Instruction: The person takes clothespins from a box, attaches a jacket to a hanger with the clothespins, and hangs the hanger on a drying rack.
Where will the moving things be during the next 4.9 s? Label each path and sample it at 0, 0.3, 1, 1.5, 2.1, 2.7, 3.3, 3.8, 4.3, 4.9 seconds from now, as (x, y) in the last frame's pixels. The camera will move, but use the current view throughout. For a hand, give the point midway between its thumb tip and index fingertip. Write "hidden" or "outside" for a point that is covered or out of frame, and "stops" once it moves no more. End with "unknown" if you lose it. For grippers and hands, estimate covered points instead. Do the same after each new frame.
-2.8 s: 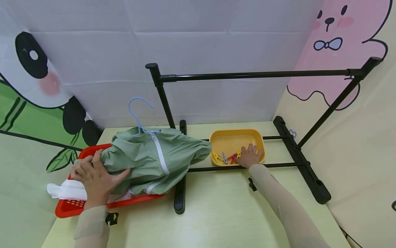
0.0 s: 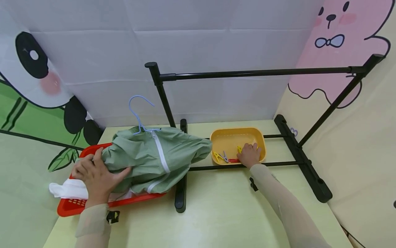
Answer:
yellow clothespin: (239, 149) (240, 148) (242, 147) (242, 146) (242, 145) (241, 144) (239, 139) (238, 137) (237, 135) (235, 134)
right hand: (237, 152) (237, 151) (238, 149) (238, 148) (239, 146) (237, 144) (235, 140) (235, 138) (233, 136) (231, 135)

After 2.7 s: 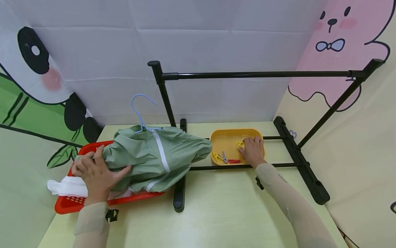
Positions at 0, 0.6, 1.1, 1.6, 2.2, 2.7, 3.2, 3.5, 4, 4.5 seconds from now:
yellow clothespin: (241, 145) (239, 140) (238, 138) (236, 136) (235, 134) (232, 134) (230, 133) (230, 133) (227, 132) (224, 131)
right hand: (236, 145) (235, 140) (234, 138) (232, 137) (230, 135) (228, 134) (226, 134) (226, 134) (222, 133) (220, 132)

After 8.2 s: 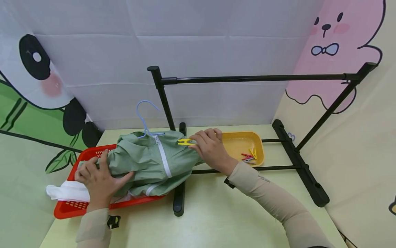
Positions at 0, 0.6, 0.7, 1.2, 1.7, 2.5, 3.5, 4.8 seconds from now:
yellow clothespin: (186, 143) (177, 145) (175, 145) (171, 146) (167, 148) (158, 151) (151, 149) (142, 146)
right hand: (184, 142) (175, 144) (174, 144) (170, 145) (166, 146) (158, 150) (151, 148) (142, 145)

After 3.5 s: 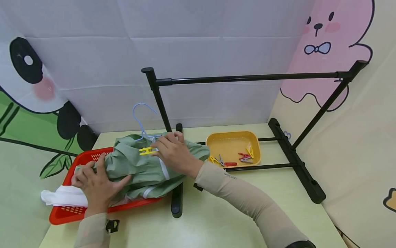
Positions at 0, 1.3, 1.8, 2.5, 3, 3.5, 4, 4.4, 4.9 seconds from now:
yellow clothespin: (147, 151) (138, 148) (136, 146) (135, 145) (136, 144) (138, 144) stops
left hand: (111, 164) (112, 163) (112, 164) (113, 164) (114, 163) (117, 162) stops
right hand: (147, 150) (138, 147) (136, 145) (135, 144) (136, 142) (137, 142) (136, 142) (138, 141) (139, 139)

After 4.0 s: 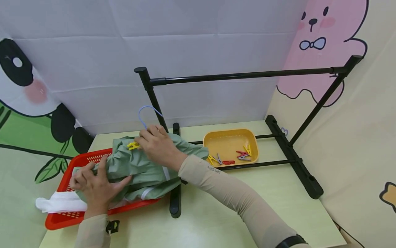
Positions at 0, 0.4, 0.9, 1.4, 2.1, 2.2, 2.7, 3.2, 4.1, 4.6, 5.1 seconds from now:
right hand: (132, 143) (133, 142) (134, 141) (132, 145) (131, 148) (131, 148) (133, 149) (139, 149) (152, 148) (160, 148) (166, 147)

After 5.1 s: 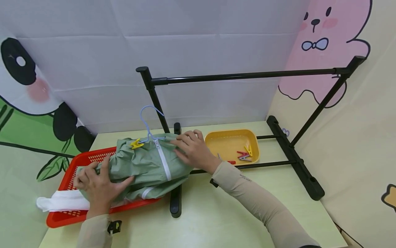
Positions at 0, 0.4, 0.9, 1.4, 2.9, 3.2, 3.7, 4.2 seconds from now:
right hand: (167, 146) (171, 146) (175, 145) (182, 144) (200, 144) (203, 145) (209, 146) (212, 148)

